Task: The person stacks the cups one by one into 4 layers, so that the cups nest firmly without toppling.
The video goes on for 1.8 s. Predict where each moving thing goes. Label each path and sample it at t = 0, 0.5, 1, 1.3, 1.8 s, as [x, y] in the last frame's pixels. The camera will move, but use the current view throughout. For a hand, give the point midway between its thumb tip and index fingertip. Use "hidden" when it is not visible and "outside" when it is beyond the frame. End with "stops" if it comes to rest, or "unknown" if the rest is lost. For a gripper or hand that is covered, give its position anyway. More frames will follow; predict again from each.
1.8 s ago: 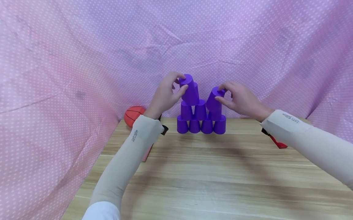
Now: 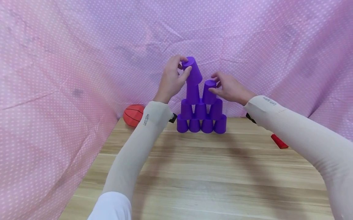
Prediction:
purple plastic cup: [192, 70] [200, 70] [202, 71] stops
left hand: [188, 63] [197, 61] [200, 61] stops

